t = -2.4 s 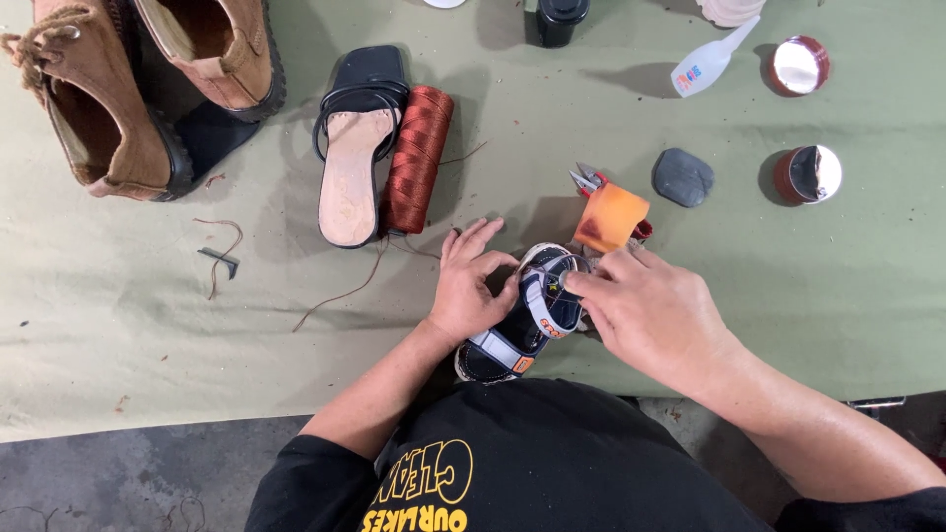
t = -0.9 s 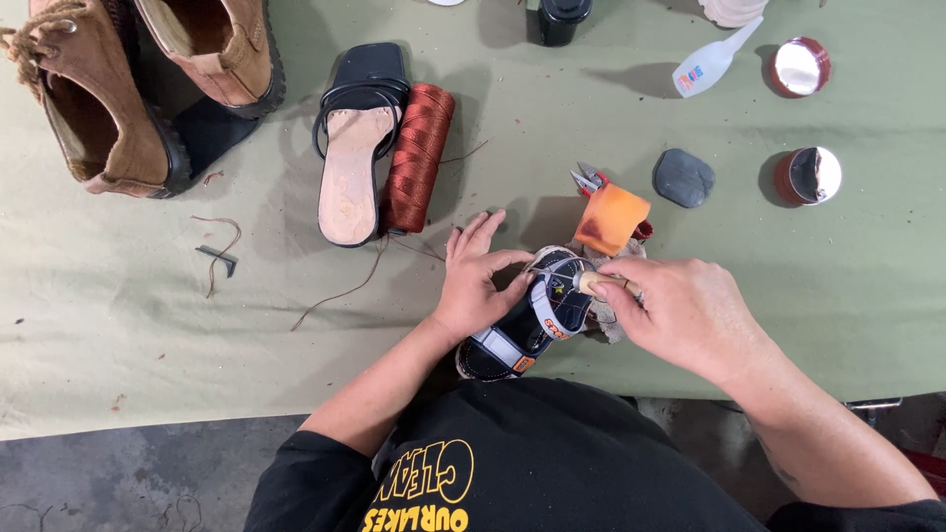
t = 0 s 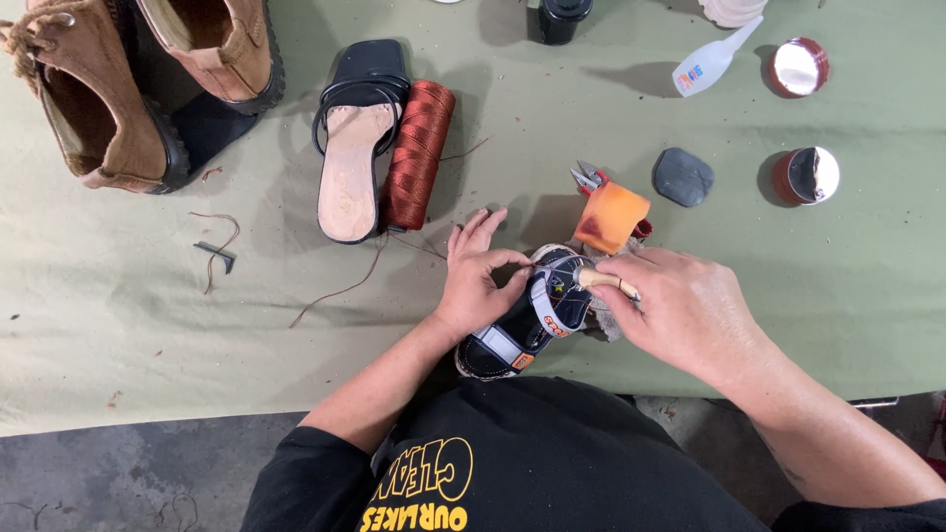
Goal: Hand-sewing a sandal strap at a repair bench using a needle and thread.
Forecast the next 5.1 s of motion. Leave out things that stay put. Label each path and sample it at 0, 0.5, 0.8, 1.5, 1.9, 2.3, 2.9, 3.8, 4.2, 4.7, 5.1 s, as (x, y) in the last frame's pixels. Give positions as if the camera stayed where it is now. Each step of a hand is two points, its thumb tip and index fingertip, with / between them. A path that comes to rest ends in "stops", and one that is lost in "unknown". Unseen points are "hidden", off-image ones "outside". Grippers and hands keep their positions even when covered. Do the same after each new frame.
wooden-handled sewing awl: (594, 279) (593, 285) (589, 288) (683, 243) (646, 257) stops
brown stitching thread: (532, 263) (534, 263) (536, 264) (572, 257) (514, 262) (503, 262) (513, 267) (516, 264) (521, 266) stops
left hand: (525, 273)/(529, 263) (527, 273)/(530, 266) (527, 271)/(530, 266) (503, 274)/(515, 256) (512, 263)/(510, 264) (495, 267)/(499, 263) (508, 279)/(497, 270) (504, 277)/(507, 273) (503, 280)/(517, 272) (530, 273)/(526, 275) (517, 270)/(511, 268)
right hand: (604, 290)/(599, 280) (597, 296)/(596, 284) (593, 303)/(589, 285) (687, 251)/(694, 235) (535, 302)/(543, 258) (539, 296)/(533, 266) (529, 267)/(532, 261) (528, 275)/(526, 271) (528, 269)/(524, 269) (540, 289)/(535, 263) (539, 280)/(537, 264)

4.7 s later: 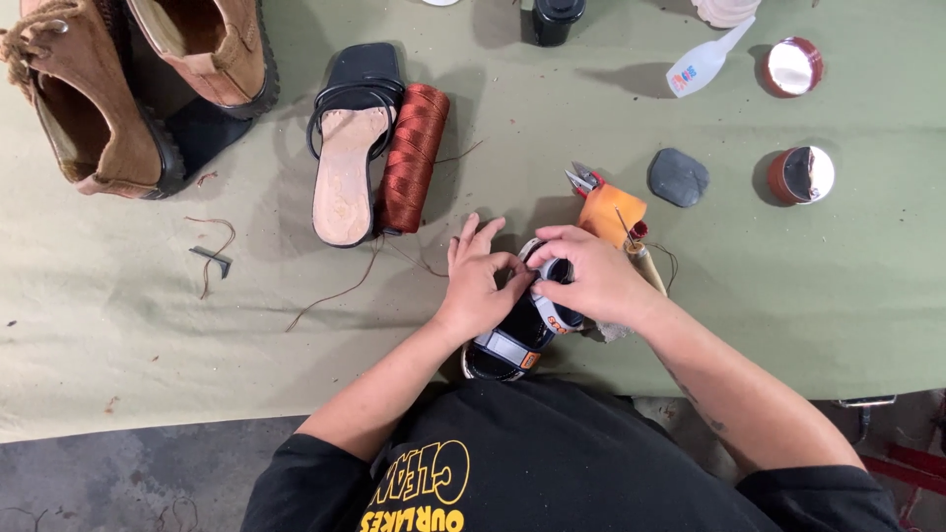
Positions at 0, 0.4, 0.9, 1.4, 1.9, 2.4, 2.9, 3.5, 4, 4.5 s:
left hand: (529, 276)/(525, 279) (515, 274)/(509, 272) (509, 276)/(515, 271) (509, 282)/(530, 269) (532, 267)/(526, 254) (535, 274)/(511, 260) (531, 273)/(507, 275) (533, 275)/(523, 268) (531, 271)/(528, 267) (502, 278)/(500, 280)
right hand: (539, 293)/(533, 267) (538, 284)/(535, 267) (530, 272)/(528, 270) (528, 269)/(530, 273) (549, 262)/(542, 253) (545, 259)/(551, 265) (536, 258)/(547, 260) (542, 258)/(551, 261) (538, 267)/(542, 268) (532, 293)/(530, 257)

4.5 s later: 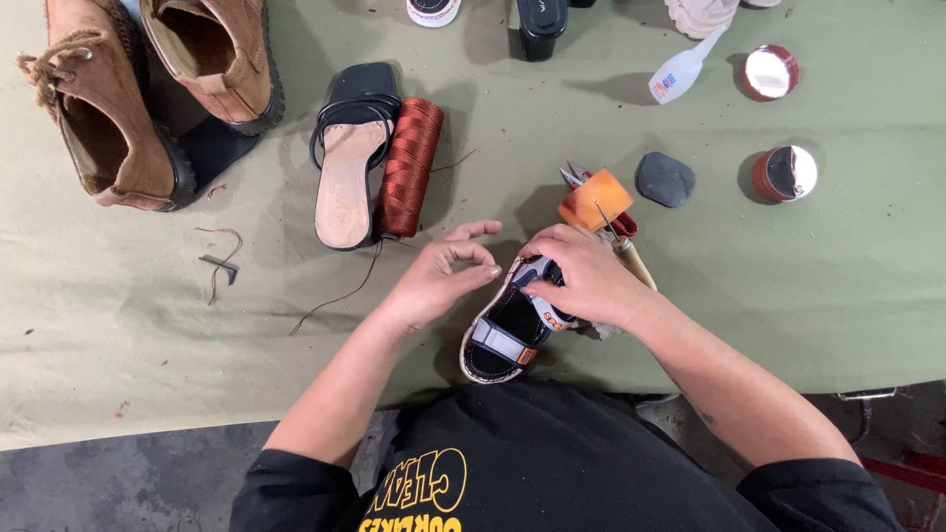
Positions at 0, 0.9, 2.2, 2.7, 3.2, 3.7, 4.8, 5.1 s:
wooden-handled sewing awl: (628, 256) (628, 256) (628, 256) (628, 256) (628, 256) (628, 256) (641, 246) (586, 283)
brown stitching thread: (516, 263) (499, 258) (510, 258) (515, 262) (503, 271) (499, 269) (464, 203) (464, 203)
left hand: (496, 276)/(494, 278) (494, 266)/(506, 252) (504, 265)/(516, 261) (505, 260)/(509, 262) (494, 268)/(497, 273) (489, 268)/(493, 273) (524, 280)/(505, 265) (522, 279)/(506, 263)

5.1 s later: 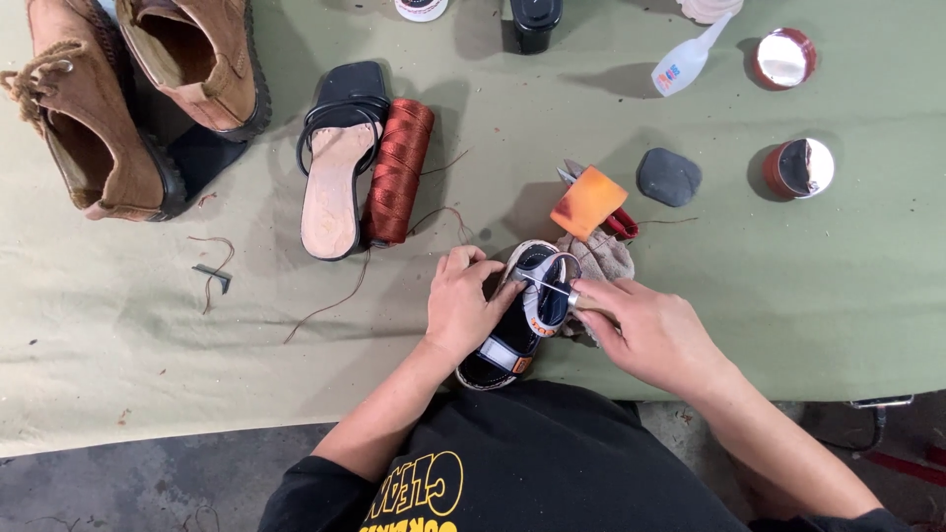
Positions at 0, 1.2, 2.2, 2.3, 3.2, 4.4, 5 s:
wooden-handled sewing awl: (576, 299) (569, 288) (564, 283) (561, 280) (549, 282) (565, 279) (566, 280)
brown stitching thread: (454, 214) (454, 214) (454, 214) (454, 214) (454, 214) (491, 269) (493, 261)
left hand: (518, 285)/(501, 269) (518, 286)/(501, 270) (504, 301)/(517, 250) (505, 303)/(518, 250) (510, 308)/(524, 251) (487, 270)/(493, 261) (492, 260)/(491, 257)
right hand: (584, 312)/(566, 282) (579, 299)/(560, 280) (574, 293)/(576, 301) (571, 291)/(577, 300) (559, 284)/(550, 290) (570, 287)/(561, 275) (572, 286)/(563, 277)

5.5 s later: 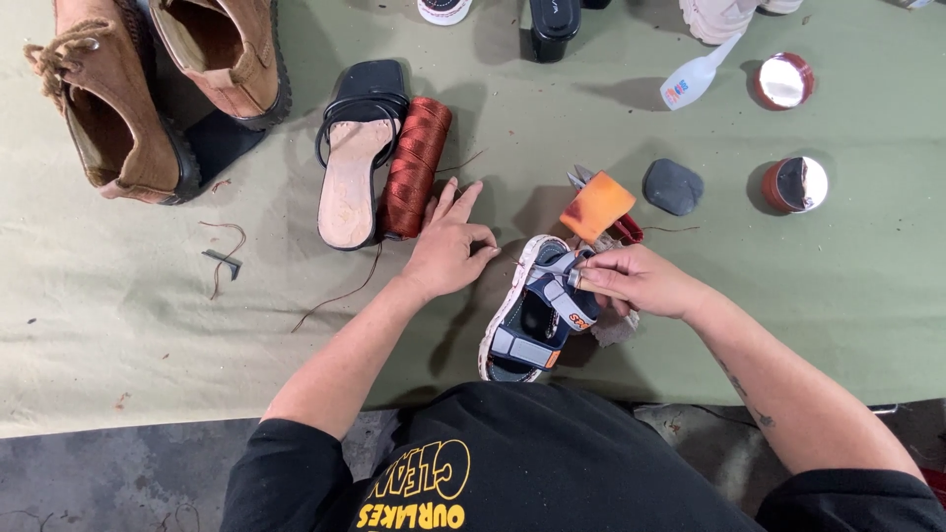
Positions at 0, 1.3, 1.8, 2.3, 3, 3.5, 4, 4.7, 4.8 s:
brown stitching thread: (498, 251) (520, 253) (515, 248) (508, 248) (475, 246) hidden hidden (505, 248) (502, 244)
left hand: (495, 254)/(493, 252) (515, 275)/(519, 253) (511, 248)/(511, 249) (500, 250)/(498, 254) (463, 264)/(463, 230) (540, 294)/(545, 246) (536, 300)/(542, 251) (500, 254)/(501, 252) (500, 247)/(497, 246)
right hand: (582, 274)/(580, 292) (586, 274)/(576, 286) (582, 278)/(569, 279) (581, 278)/(567, 276) (582, 276)/(569, 278) (579, 279)/(565, 284) (585, 293)/(567, 288) (574, 289)/(568, 281) (571, 286)/(566, 279)

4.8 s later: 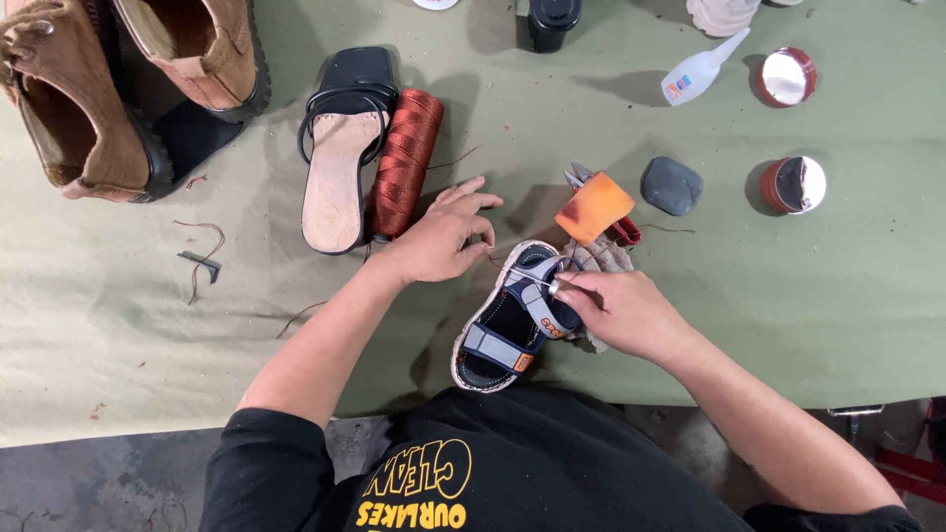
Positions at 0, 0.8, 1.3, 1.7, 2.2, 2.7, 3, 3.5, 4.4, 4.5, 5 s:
brown stitching thread: (495, 251) (452, 239) (452, 239) (452, 239) (491, 276) (496, 263) (494, 264) (487, 269) (426, 236) stops
left hand: (492, 251)/(489, 249) (500, 301)/(488, 284) (493, 307)/(496, 292) (473, 273)/(493, 234) (480, 275)/(487, 269) (491, 259)/(495, 257) (489, 261)/(493, 260) (482, 267)/(485, 267) (531, 304)/(536, 245) (526, 315)/(533, 248) (525, 297)/(517, 256)
right hand: (565, 294)/(560, 285) (549, 292)/(543, 280) (555, 282)/(544, 276) (561, 284)/(552, 276) (558, 288)/(552, 275) (556, 291)/(554, 275) (557, 293)/(553, 276) (561, 280)/(550, 271) stops

